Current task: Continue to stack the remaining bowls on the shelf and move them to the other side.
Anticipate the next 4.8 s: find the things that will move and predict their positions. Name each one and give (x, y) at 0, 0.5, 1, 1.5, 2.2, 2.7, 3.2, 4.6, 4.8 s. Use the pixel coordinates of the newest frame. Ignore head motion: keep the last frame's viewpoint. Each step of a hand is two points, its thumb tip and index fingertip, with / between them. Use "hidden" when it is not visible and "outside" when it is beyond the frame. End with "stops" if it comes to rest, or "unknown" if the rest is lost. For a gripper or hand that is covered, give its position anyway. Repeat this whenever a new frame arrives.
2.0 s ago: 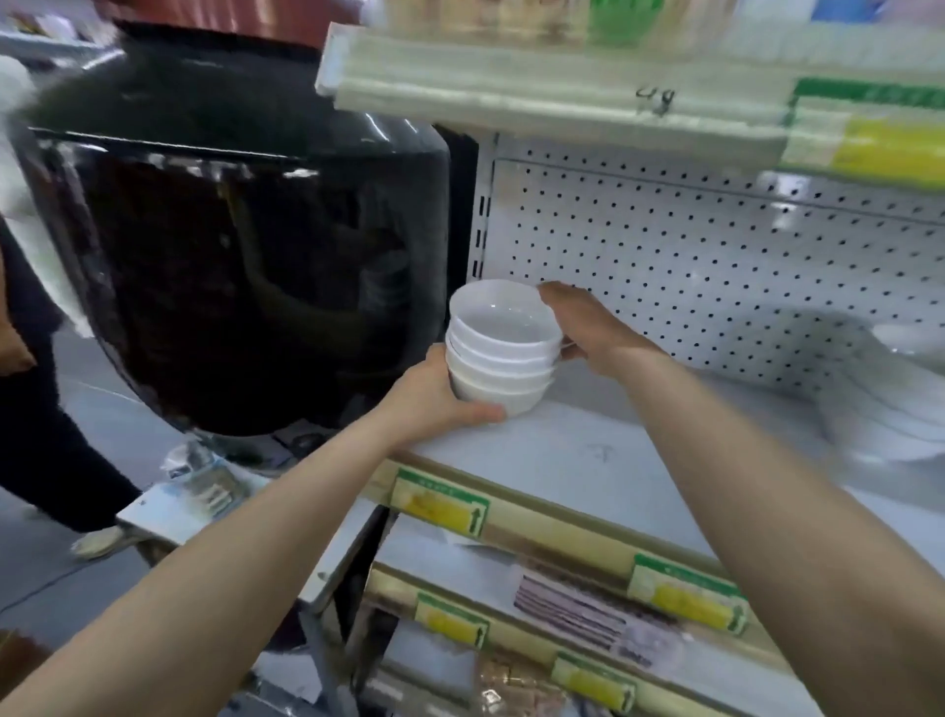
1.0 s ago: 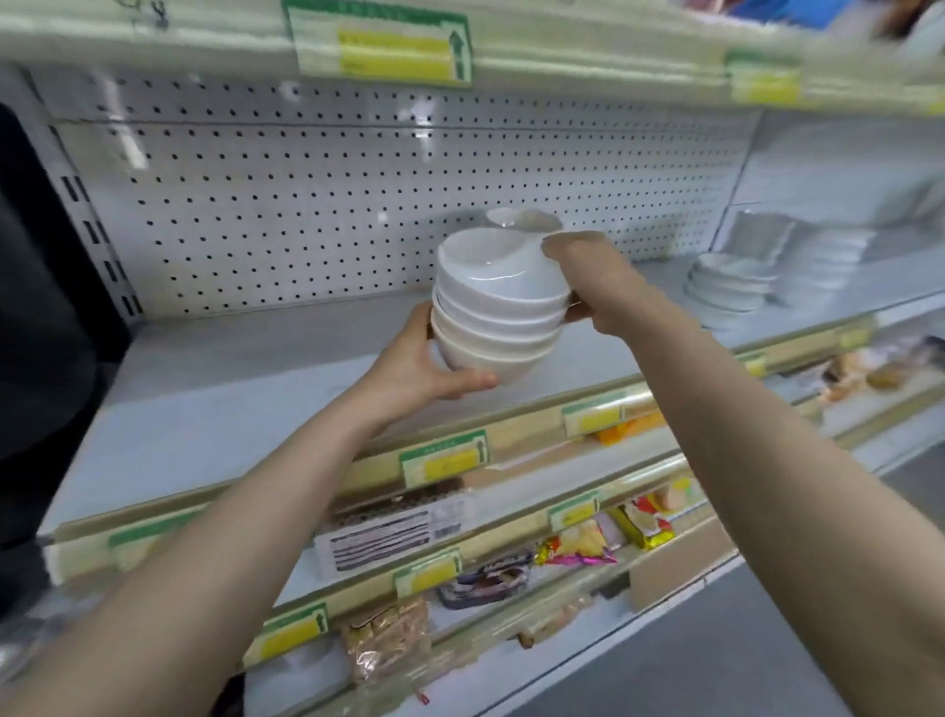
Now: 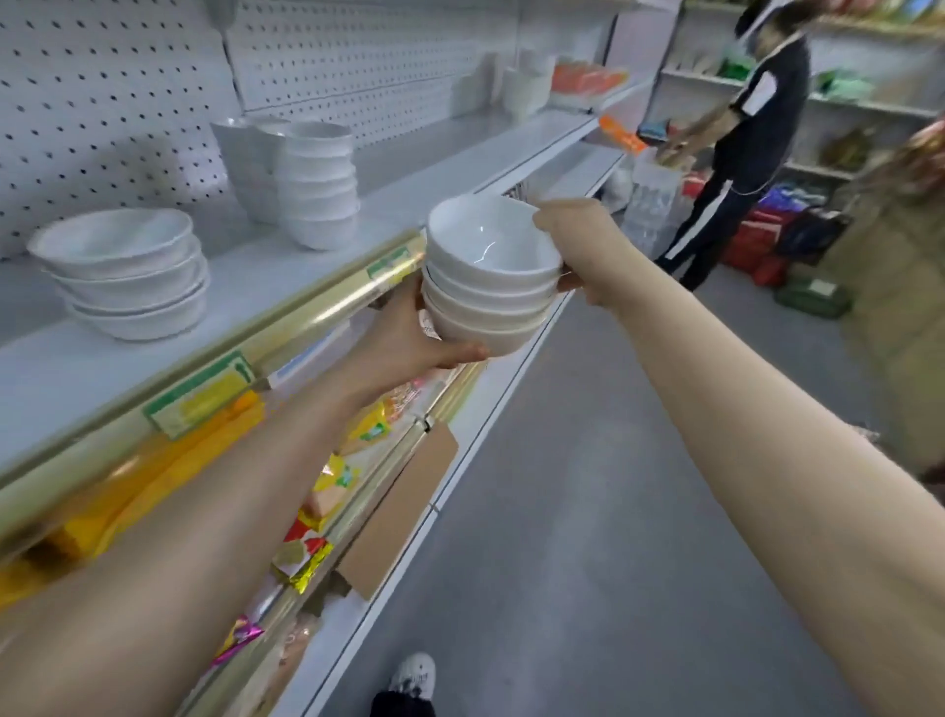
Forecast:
stack of four white bowls: (490, 273) (606, 193) (648, 151) (636, 102) (575, 61) (559, 65) (547, 64) stops
left hand: (489, 351)/(445, 279) (590, 259)/(564, 215) (633, 207)/(602, 176) (614, 159)/(582, 136) (545, 119)/(531, 100) (530, 116)/(508, 103) (517, 116)/(511, 92) (481, 99)/(464, 80) (487, 111)/(469, 90)
right hand: (538, 219)/(534, 222) (643, 188)/(641, 189) (663, 148)/(659, 147) (624, 106)/(611, 112) (539, 70)/(533, 69) (514, 72)/(504, 78) (501, 72)/(491, 76) (475, 64)/(461, 57) (472, 79)/(458, 68)

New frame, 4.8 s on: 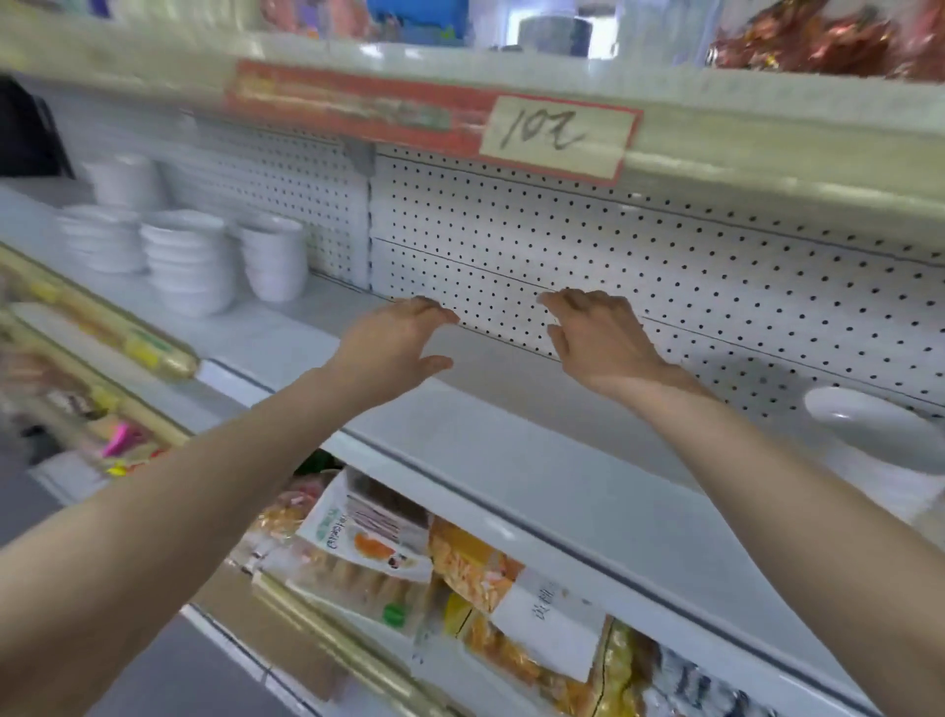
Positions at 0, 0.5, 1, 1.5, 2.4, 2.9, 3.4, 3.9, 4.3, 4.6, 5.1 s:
stack of four white bowls: (127, 180) (127, 180) (127, 180) (127, 180) (127, 180) (127, 180) (127, 180) (130, 184) (137, 186) (116, 185) (8, 164)
left hand: (449, 357)/(453, 312) (126, 326)/(128, 270) (122, 287)/(119, 235) (113, 213)/(104, 166) (65, 188)/(68, 162) (76, 180)/(77, 152) (66, 187)/(62, 149) (109, 204)/(118, 191) (110, 210)/(140, 190) (82, 205)/(114, 189) outside
right hand: (556, 325)/(545, 296) (237, 287)/(232, 260) (204, 259)/(204, 238) (182, 186)/(186, 169) (127, 183)/(145, 172) (112, 157)/(128, 142) (90, 146)/(111, 137) (133, 153)/(164, 163) (148, 165)/(154, 176) (135, 167)/(134, 174) (20, 151)/(17, 154)

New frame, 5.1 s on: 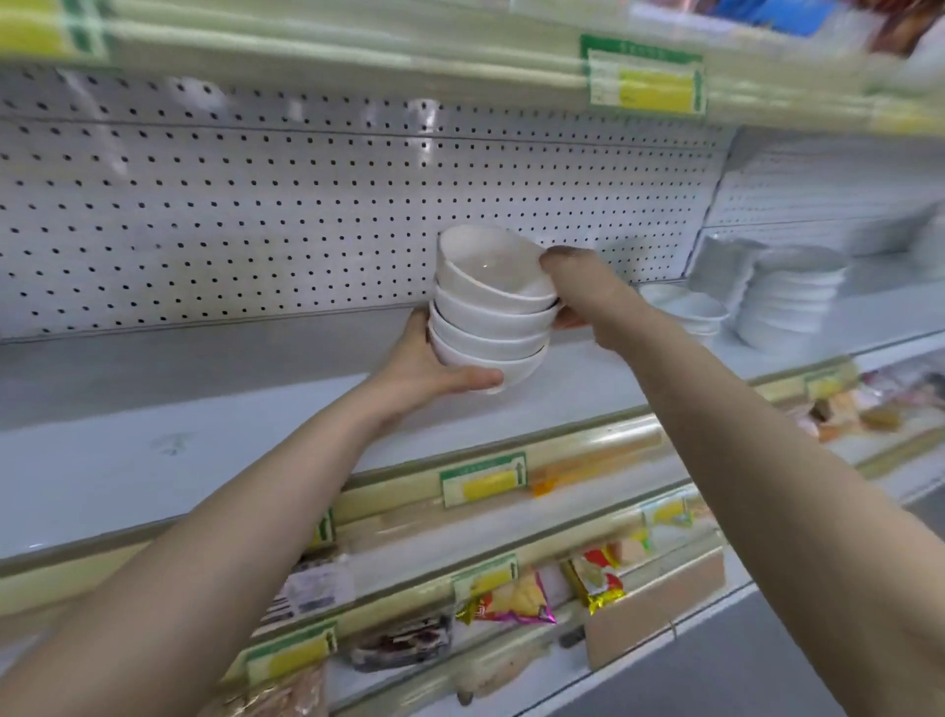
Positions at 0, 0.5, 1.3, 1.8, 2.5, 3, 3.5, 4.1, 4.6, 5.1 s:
stack of four white bowls: (492, 308) (728, 382) outside outside outside outside outside (931, 246) (923, 243) (919, 244)
left hand: (488, 384)/(467, 324) (716, 480)/(673, 378) outside outside outside outside outside outside/(933, 247) (938, 269)/(930, 240) (942, 270)/(905, 249)
right hand: (550, 269)/(532, 279) (817, 353)/(801, 369) outside outside outside outside outside (933, 225)/(934, 230) (916, 221)/(934, 215) (917, 220)/(934, 213)

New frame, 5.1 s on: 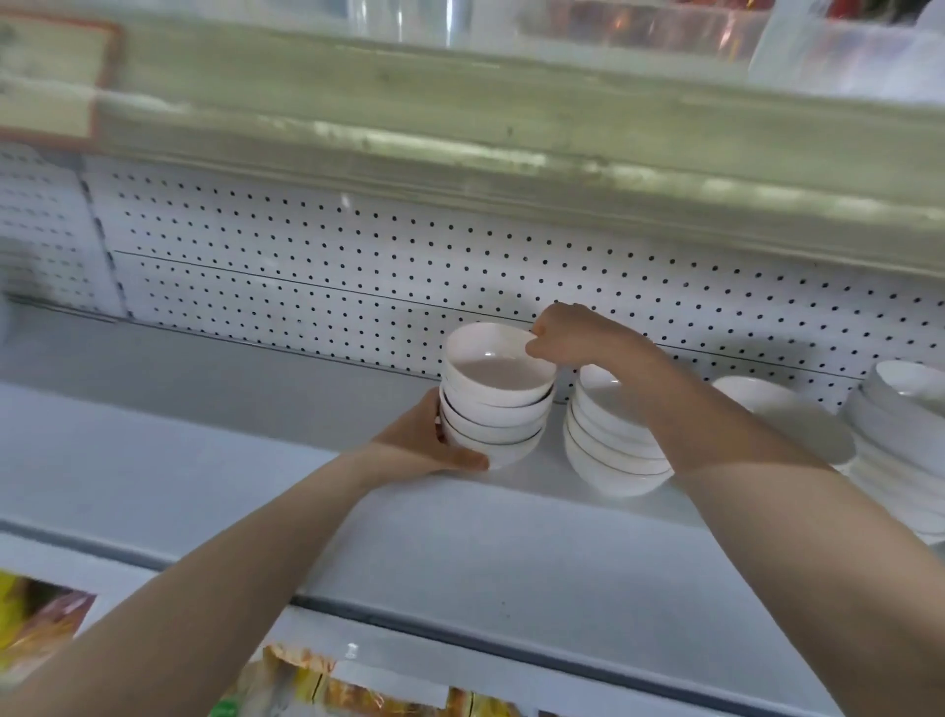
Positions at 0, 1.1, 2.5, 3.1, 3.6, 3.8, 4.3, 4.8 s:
stack of four white bowls: (496, 395) hidden hidden hidden hidden hidden hidden (447, 401)
left hand: (490, 468)/(477, 395) outside outside outside outside outside outside outside
right hand: (550, 346)/(554, 338) outside outside outside outside outside outside outside

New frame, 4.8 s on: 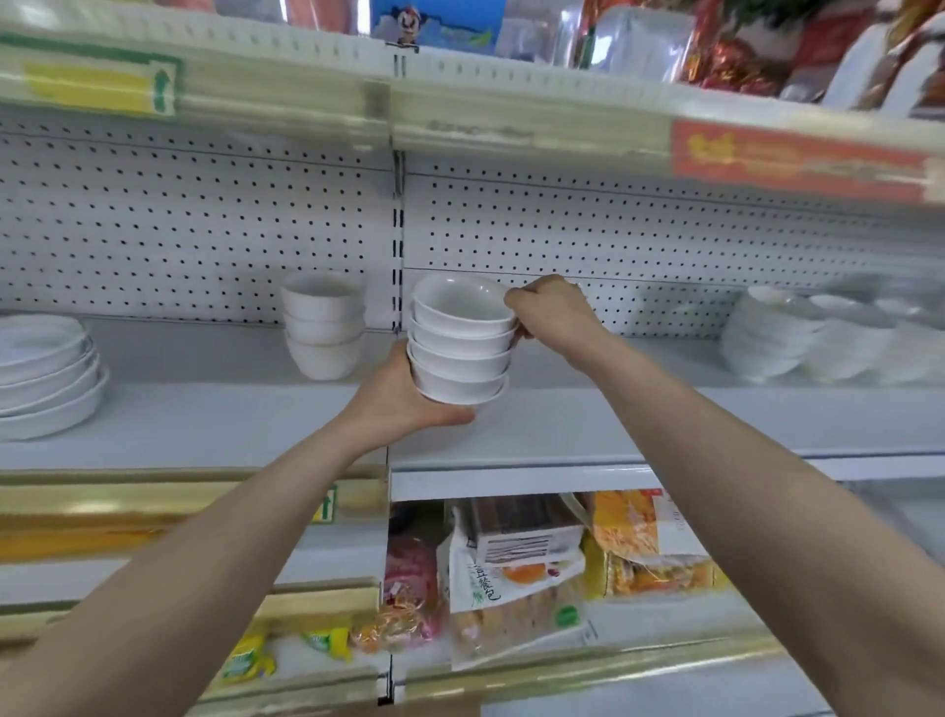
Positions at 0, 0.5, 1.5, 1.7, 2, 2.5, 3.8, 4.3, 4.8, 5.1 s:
stack of five white bowls: (461, 339) (658, 347) (693, 330) (696, 328) (693, 326) (694, 326) hidden hidden hidden hidden
stack of shallow white dishes: (44, 375) (44, 375) (44, 375) (44, 375) (44, 375) (44, 375) (44, 375) (44, 375) (12, 370) (24, 374)
left hand: (467, 417)/(462, 365) (682, 408)/(660, 354) (709, 370)/(690, 330) (708, 366)/(688, 327) (711, 365)/(691, 318) (716, 352)/(690, 317) (326, 405)/(291, 339) (12, 479)/outside (22, 430)/outside (34, 425)/outside
right hand: (515, 297)/(517, 320) (709, 303)/(711, 323) (737, 288)/(737, 293) (741, 290)/(751, 291) (736, 288)/(745, 287) (734, 294)/(739, 296) (411, 333)/(380, 298) (147, 328)/(136, 303) outside/(57, 330) (74, 334)/(70, 341)

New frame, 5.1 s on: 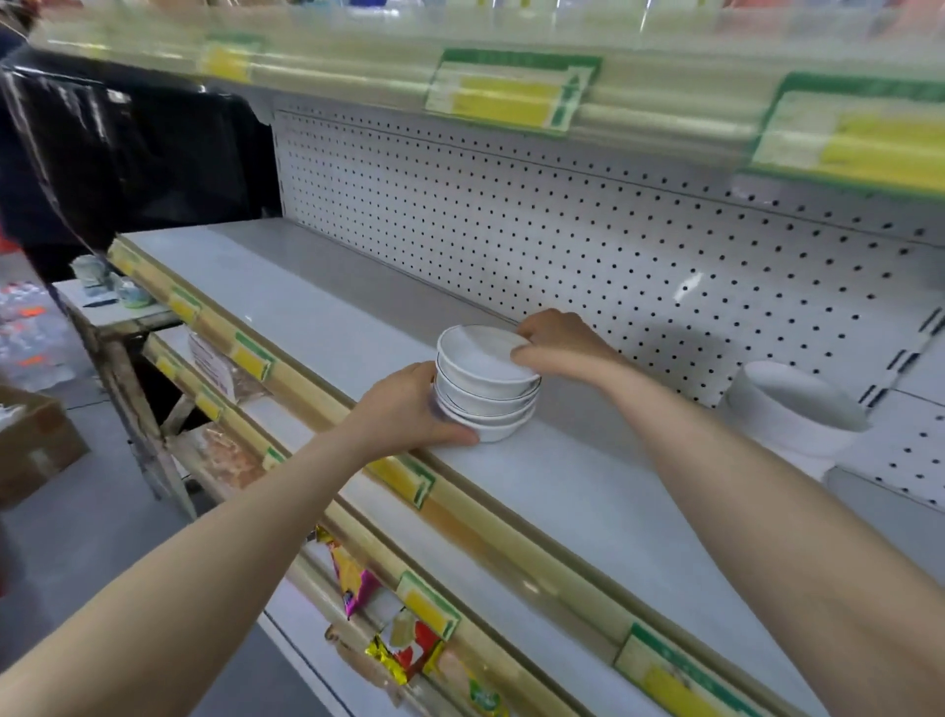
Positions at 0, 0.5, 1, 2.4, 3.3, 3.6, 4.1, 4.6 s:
stack of shallow white dishes: (487, 383) (476, 378) (475, 375) outside outside outside outside outside
left hand: (481, 434)/(456, 381) (473, 432)/(465, 371) (468, 433)/(472, 365) outside outside outside outside outside
right hand: (530, 359)/(521, 361) (529, 361)/(521, 360) (528, 350)/(536, 366) outside outside outside outside outside

